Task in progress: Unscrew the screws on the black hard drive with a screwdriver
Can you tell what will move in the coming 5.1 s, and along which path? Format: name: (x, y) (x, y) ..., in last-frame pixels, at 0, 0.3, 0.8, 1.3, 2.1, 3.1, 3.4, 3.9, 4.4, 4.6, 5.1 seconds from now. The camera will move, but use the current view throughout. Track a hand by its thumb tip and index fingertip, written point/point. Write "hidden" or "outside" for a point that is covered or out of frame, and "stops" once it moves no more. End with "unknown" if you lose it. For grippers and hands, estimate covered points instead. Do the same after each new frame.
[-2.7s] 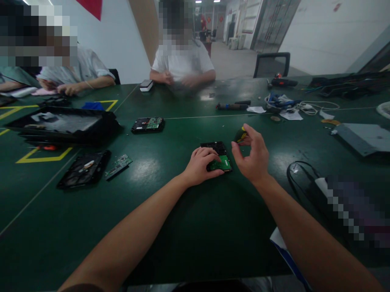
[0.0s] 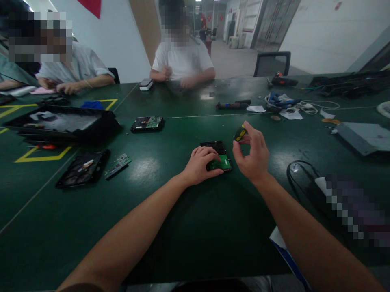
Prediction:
left hand: (222, 172)/(220, 161) (222, 172)/(220, 161) (222, 172)/(220, 161) (222, 172)/(220, 161) (222, 171)/(219, 147) (222, 172)/(219, 161) stops

